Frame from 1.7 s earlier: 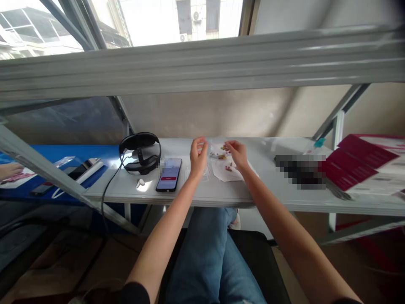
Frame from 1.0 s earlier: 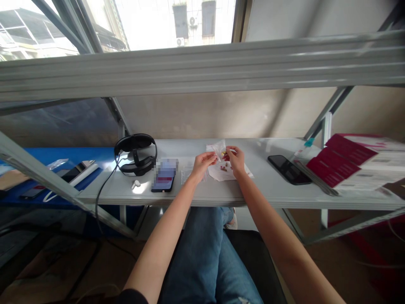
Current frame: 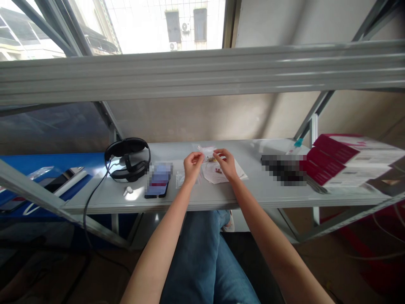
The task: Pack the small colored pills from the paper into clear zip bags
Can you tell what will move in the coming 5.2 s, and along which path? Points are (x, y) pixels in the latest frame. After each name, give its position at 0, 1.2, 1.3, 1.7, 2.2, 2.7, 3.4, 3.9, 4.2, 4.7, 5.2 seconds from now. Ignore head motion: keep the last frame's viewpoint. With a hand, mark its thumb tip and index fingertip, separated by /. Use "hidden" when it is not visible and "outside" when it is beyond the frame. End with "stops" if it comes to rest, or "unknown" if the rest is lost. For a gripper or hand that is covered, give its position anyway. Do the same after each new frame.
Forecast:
clear zip bag: (206, 153) (193, 151) (193, 151) (193, 151) (193, 152) (203, 157) (206, 156) (203, 150) (202, 153) (213, 148) (202, 158)
white paper with colored pills: (220, 172) (222, 171) (222, 173) (220, 181) stops
left hand: (204, 155)/(203, 156) (194, 154)/(195, 153) (194, 154)/(195, 153) (195, 154)/(196, 154) (194, 154)/(195, 153) (202, 157)/(203, 156) (203, 158)/(204, 158) (196, 154)/(195, 152) (195, 151)/(196, 153) (195, 151)/(198, 153) (199, 154)/(194, 150)
right hand: (215, 154)/(214, 153) (217, 175)/(217, 166) (217, 177)/(218, 168) (213, 182)/(215, 170) (206, 161)/(205, 155) (209, 157)/(207, 152) (212, 157)/(206, 153) (211, 157)/(206, 146) (218, 149)/(206, 149) (219, 148)/(214, 153) (211, 150)/(210, 160)

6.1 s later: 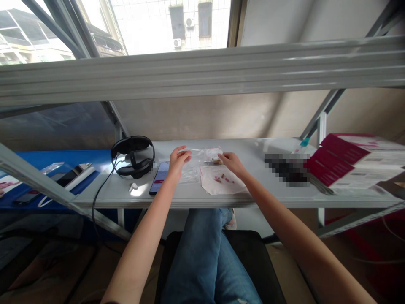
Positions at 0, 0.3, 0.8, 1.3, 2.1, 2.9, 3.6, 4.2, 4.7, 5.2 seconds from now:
clear zip bag: (194, 156) (190, 163) (193, 167) (193, 168) (193, 168) hidden hidden hidden hidden hidden
left hand: (191, 152)/(187, 147) (185, 161)/(183, 155) (203, 171)/(199, 158) (202, 176)/(202, 160) (204, 176)/(203, 160) (198, 177)/(199, 173) (202, 180)/(201, 178) (201, 181)/(200, 176) (200, 181)/(199, 174) (201, 182)/(199, 178)
right hand: (218, 154)/(226, 162) (219, 167)/(222, 172) (219, 167)/(221, 173) (218, 167)/(219, 170) (213, 182)/(210, 171) (218, 158)/(216, 154) (216, 160)/(215, 158) (218, 155)/(217, 156) (223, 151)/(221, 153) (223, 153)/(220, 152)

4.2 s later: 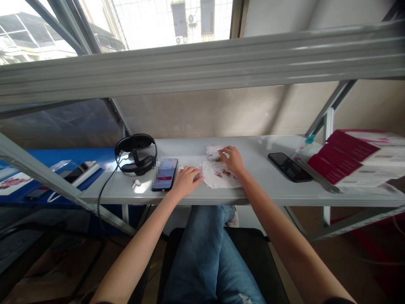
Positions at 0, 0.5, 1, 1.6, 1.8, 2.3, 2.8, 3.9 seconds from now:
clear zip bag: (215, 151) (218, 149) (218, 148) (224, 146) (220, 151) (218, 155) (213, 159) (212, 153)
left hand: (203, 178)/(202, 173) (202, 178)/(201, 172) (203, 179)/(201, 175) (201, 166)/(201, 164) (205, 152)/(208, 154) (212, 155)/(213, 157) (211, 159)/(214, 158) (208, 155)/(200, 146)
right hand: (220, 152)/(219, 153) (225, 148)/(223, 150) (225, 151)/(222, 149) (232, 150)/(234, 146) (230, 151)/(232, 148) (227, 150)/(225, 147) (214, 158)/(212, 159) (223, 151)/(220, 152)

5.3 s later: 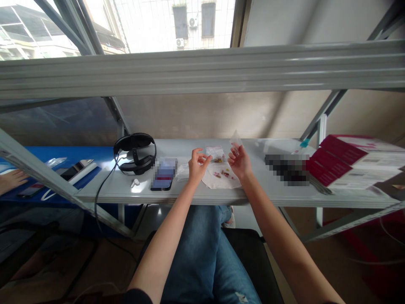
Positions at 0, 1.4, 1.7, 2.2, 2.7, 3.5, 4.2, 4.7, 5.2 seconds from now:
clear zip bag: (236, 141) (213, 155) (213, 154) (194, 159) (192, 164) (193, 168) hidden hidden hidden
left hand: (211, 157)/(203, 151) (209, 158)/(212, 155) (208, 157)/(209, 155) (187, 160)/(186, 158) (188, 166)/(189, 160) (206, 175)/(202, 172) (207, 177)/(204, 173) (206, 175)/(203, 174) (206, 174)/(203, 169)
right hand: (240, 144)/(234, 144) (223, 150)/(226, 160) (224, 149)/(227, 160) (215, 160)/(219, 167) (214, 164)/(216, 168) (214, 162)/(217, 167) (219, 154)/(223, 163) (222, 153)/(225, 162) (221, 153)/(221, 154)

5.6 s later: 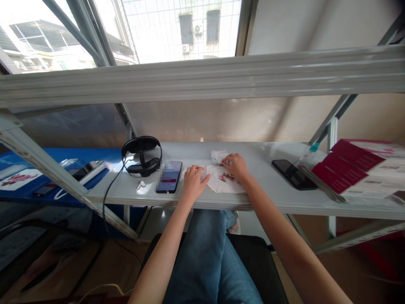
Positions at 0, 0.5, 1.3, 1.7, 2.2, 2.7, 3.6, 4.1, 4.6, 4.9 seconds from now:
clear zip bag: (220, 156) (222, 151) (219, 158) (219, 158) (207, 154) (212, 162) (214, 163) (214, 164) (233, 149) (243, 146)
left hand: (209, 176)/(205, 171) (206, 154)/(206, 153) (215, 162)/(216, 162) (216, 163)/(217, 163) (206, 157)/(205, 157) (212, 163)/(213, 162) (211, 165)/(212, 166) (215, 165)/(216, 166) (211, 161)/(213, 161) (211, 161)/(212, 161)
right hand: (225, 163)/(222, 163) (233, 147)/(232, 148) (227, 151)/(226, 152) (227, 151)/(227, 153) (226, 153)/(227, 150) (214, 162)/(211, 163) (218, 160)/(219, 157) (214, 162)/(209, 165) (245, 148)/(236, 145) (251, 149)/(243, 144)

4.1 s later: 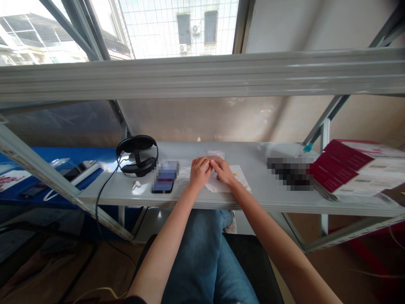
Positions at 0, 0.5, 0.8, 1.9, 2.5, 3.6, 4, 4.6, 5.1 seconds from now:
clear zip bag: (211, 163) (230, 148) (239, 145) (234, 150) (217, 155) (215, 157) stops
left hand: (211, 164)/(212, 165) (208, 160)/(209, 160) (207, 160)/(209, 160) (204, 159)/(205, 159) (211, 162)/(211, 164) (213, 164)/(213, 155) (210, 162)/(211, 155) (208, 161)/(208, 154) (208, 159)/(209, 157)
right hand: (211, 161)/(205, 164) (241, 147)/(232, 144) (247, 148)/(239, 143) (240, 149)/(237, 146) (225, 151)/(216, 153) (224, 152)/(224, 162) stops

